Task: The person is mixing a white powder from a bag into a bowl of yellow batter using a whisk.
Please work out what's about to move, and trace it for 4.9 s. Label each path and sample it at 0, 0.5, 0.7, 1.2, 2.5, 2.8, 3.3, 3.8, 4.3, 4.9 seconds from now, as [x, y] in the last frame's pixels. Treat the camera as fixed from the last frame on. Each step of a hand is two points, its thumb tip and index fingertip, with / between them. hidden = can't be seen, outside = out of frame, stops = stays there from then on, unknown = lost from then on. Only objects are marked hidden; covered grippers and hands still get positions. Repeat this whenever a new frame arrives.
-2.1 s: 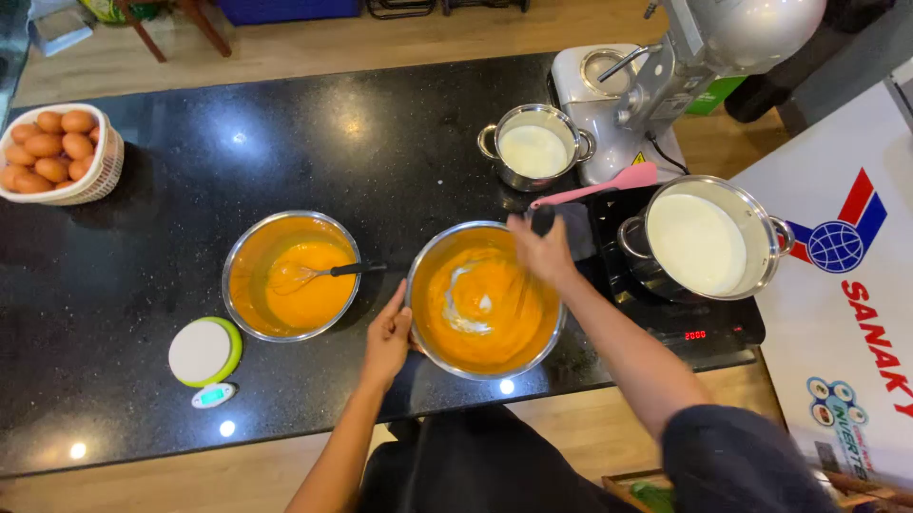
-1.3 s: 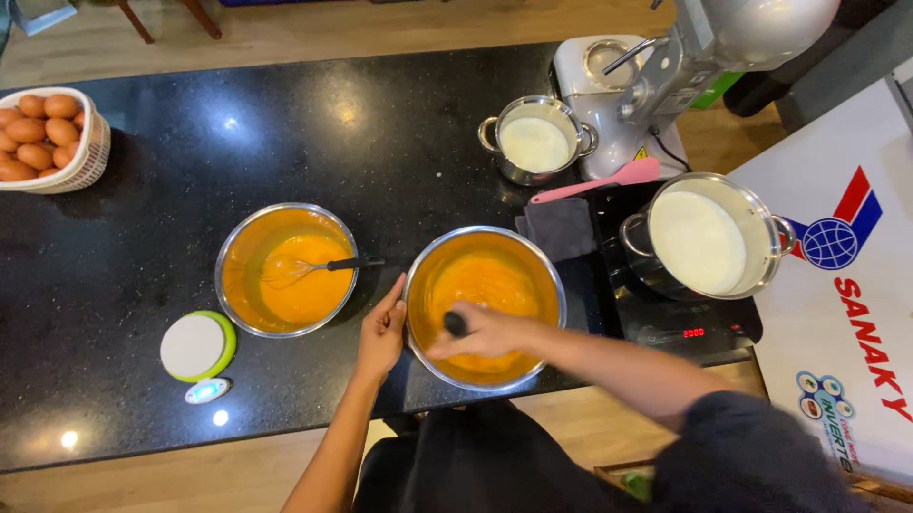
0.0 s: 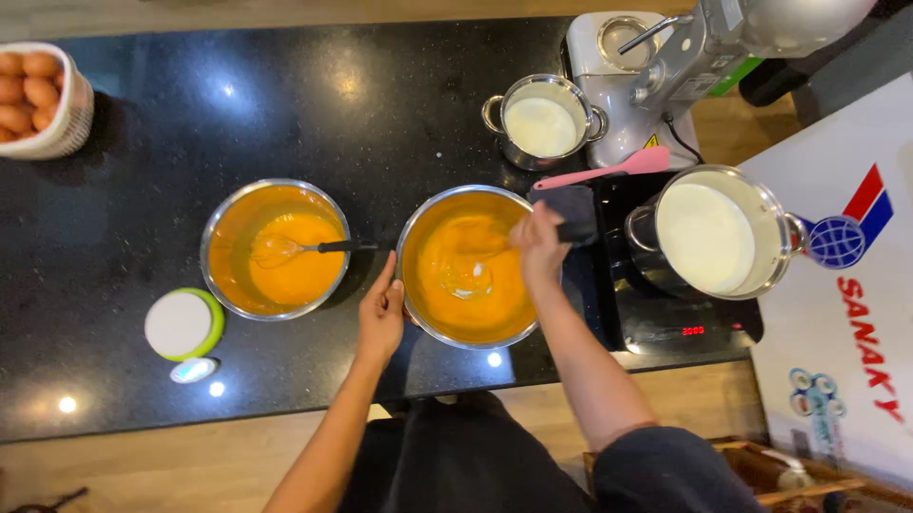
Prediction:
large steel bowl of yellow batter: [474, 266] [480, 271] [481, 271] [481, 269] [483, 271] [483, 274] [488, 272] [483, 274] [487, 278] [481, 285]
large black-handled whisk: [511, 248] [521, 240] [517, 260] [514, 247] [520, 243] [529, 236] [520, 255] [535, 236] [523, 276] [461, 347]
right hand: [551, 202]/[553, 237] [531, 204]/[543, 226] [530, 210]/[544, 240] [538, 209]/[537, 240] [533, 209]/[539, 242] [530, 199]/[540, 227] [538, 212]/[546, 248] [547, 203]/[551, 235] [525, 244]/[544, 270] [443, 387]/[476, 373]

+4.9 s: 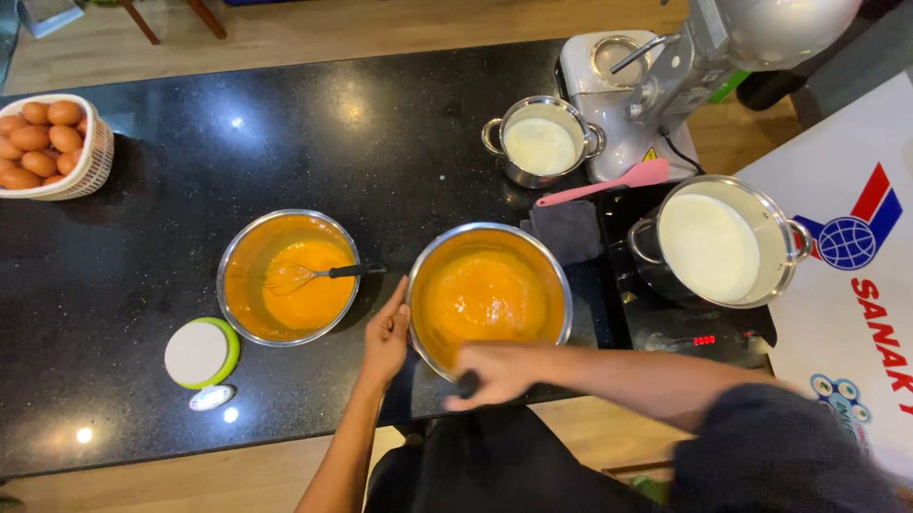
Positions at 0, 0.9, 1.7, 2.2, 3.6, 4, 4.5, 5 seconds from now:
large steel bowl of yellow batter: [489, 302] [490, 314] [488, 314] [494, 307] [473, 307] [457, 324] [438, 327] [422, 311]
large black-handled whisk: [471, 363] [541, 264] [514, 263] [538, 243] [486, 287] stops
grey cloth: [566, 231] [566, 231] [566, 231] [566, 231] [566, 231] [559, 238] [469, 188] [452, 164]
left hand: [408, 310]/[407, 283] [411, 317]/[410, 289] [407, 317]/[404, 289] [416, 314]/[411, 285] [394, 316]/[388, 290] [377, 327]/[374, 301] [362, 352]/[355, 326] [351, 355]/[342, 333]
right hand: [454, 405]/[487, 389] [515, 226]/[534, 244] [489, 249]/[503, 247] [507, 210]/[528, 233] [524, 292]/[536, 273] [538, 272]/[552, 234] [465, 214]/[465, 194] [450, 195]/[441, 165]

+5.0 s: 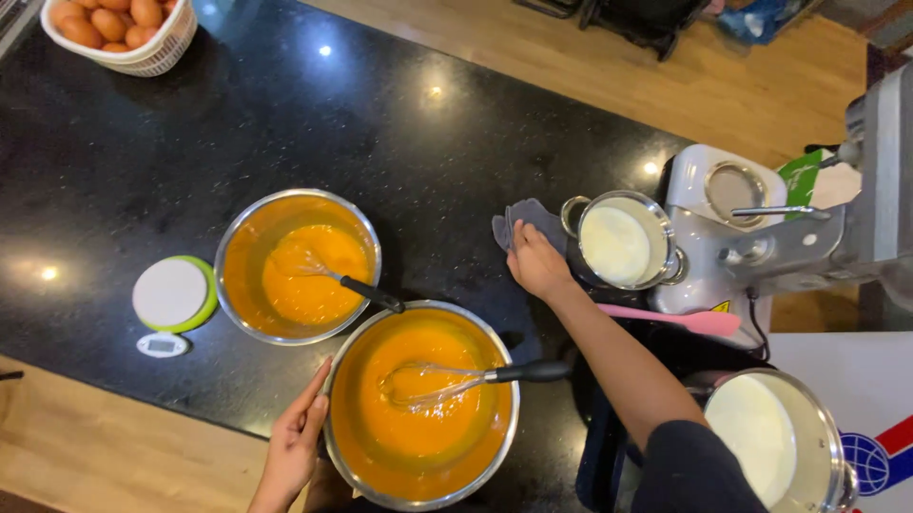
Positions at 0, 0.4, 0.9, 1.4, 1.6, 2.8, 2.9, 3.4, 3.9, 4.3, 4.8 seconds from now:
large steel bowl of yellow batter: [421, 405] [420, 402] [446, 390] [489, 376] [521, 356] [500, 332] [500, 332] [500, 332] [500, 332] [500, 332] hidden
smaller steel bowl of yellow batter: [298, 266] [298, 266] [298, 266] [298, 266] [298, 266] [314, 234] [306, 252] [288, 242] [313, 202] [313, 202] hidden
grey cloth: [528, 228] [509, 286] [598, 356] [608, 382] [608, 382] [608, 382] [608, 382] [608, 382] [608, 382] hidden hidden
green and white kitchen scale: [174, 299] [174, 299] [174, 299] [174, 299] [174, 299] [280, 324] [275, 326] [279, 331] [325, 290] [325, 290] hidden
pink storage bin lid: hidden hidden hidden hidden hidden hidden hidden [481, 447] [481, 447] [481, 447] [494, 403]
left hand: [324, 399]/[326, 365] [324, 396]/[328, 362] [350, 373]/[353, 340] [346, 348]/[351, 342] [248, 347]/[219, 332] [283, 363]/[227, 302] [285, 347]/[221, 290] [276, 393]/[261, 353] [282, 381]/[291, 345] outside/[398, 508] [417, 455]/[420, 419]
right hand: [509, 255]/[515, 219] [491, 320]/[486, 287] [573, 386]/[590, 363] [512, 480]/[498, 463] [534, 479]/[510, 459] [334, 300]/[326, 312] [329, 318]/[316, 327] [294, 328]/[295, 341] outside outside [507, 444]/[525, 445]

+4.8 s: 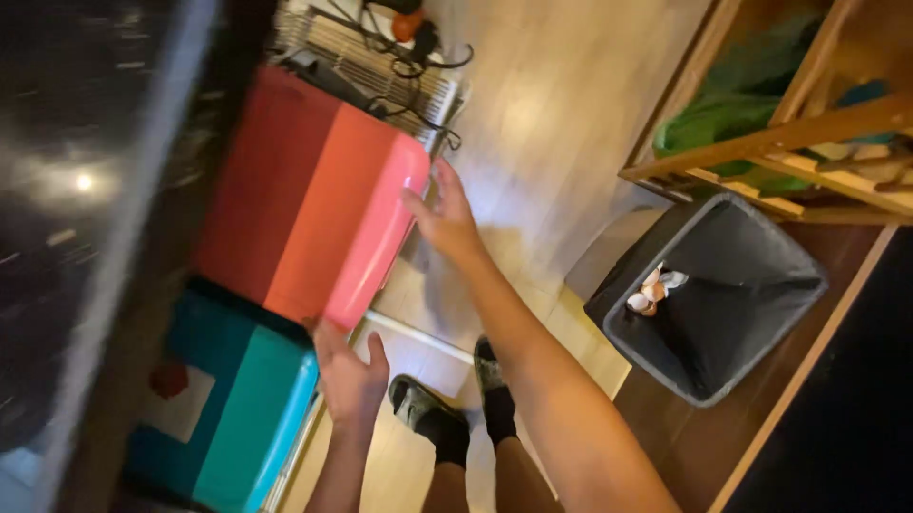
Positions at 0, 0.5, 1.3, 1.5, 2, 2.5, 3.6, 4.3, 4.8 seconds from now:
pink storage bin lid: [314, 200] [289, 214] [234, 352] stops
white printed bag: hidden hidden [347, 233] [347, 233] [347, 233] [347, 233] [329, 224] [326, 227] [273, 230]
left hand: [375, 333]/[331, 314] [361, 329]/[300, 314] [321, 278]/[308, 261] [346, 204]/[339, 173] [356, 154]/[361, 138] [315, 187]/[306, 173] [296, 229]/[285, 216] [396, 196]/[409, 215] [301, 250]/[295, 252]
right hand: [400, 190]/[428, 154] [311, 217]/[327, 193] [400, 320]/[401, 320] [423, 335]/[425, 337] [439, 340]/[442, 340] [459, 350]/[460, 349] [457, 359]/[458, 361] stops

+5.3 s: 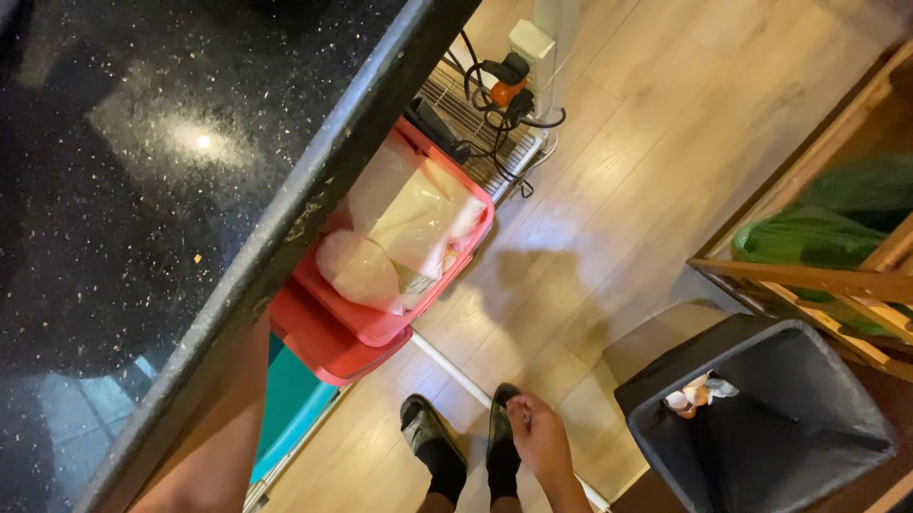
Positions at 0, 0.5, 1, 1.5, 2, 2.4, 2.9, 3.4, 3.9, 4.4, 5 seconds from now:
left hand: [356, 256]/[349, 255] [347, 304]/[341, 301] [349, 304]/[343, 300] [341, 270]/[335, 266] [328, 280]/[318, 263] [328, 279]/[316, 259] [324, 294]/[314, 273] [341, 254]/[327, 227] [346, 254]/[334, 225] [339, 271]/[328, 253] [315, 287]/[313, 281]
right hand: [512, 404]/[512, 404] [519, 402]/[520, 404] [503, 400]/[503, 400] [457, 334]/[454, 329] [451, 376]/[448, 375] [455, 359]/[450, 354] [455, 369]/[452, 367] [460, 373]/[457, 372] stops

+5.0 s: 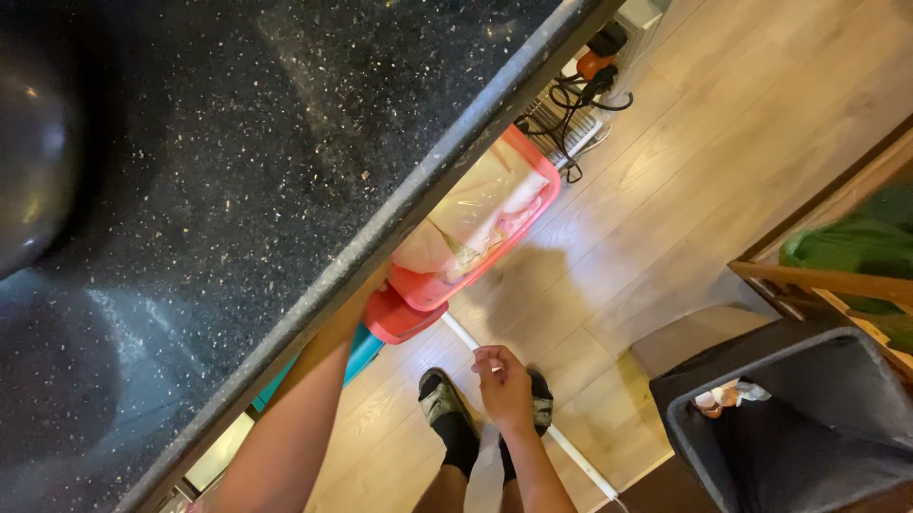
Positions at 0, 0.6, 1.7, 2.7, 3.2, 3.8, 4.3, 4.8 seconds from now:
left hand: [353, 252]/[352, 245] [360, 245]/[369, 250] outside outside outside outside outside outside
right hand: [481, 357]/[478, 355] [484, 369]/[479, 370] outside/[801, 497] outside/[154, 460] outside/[67, 467] outside outside outside

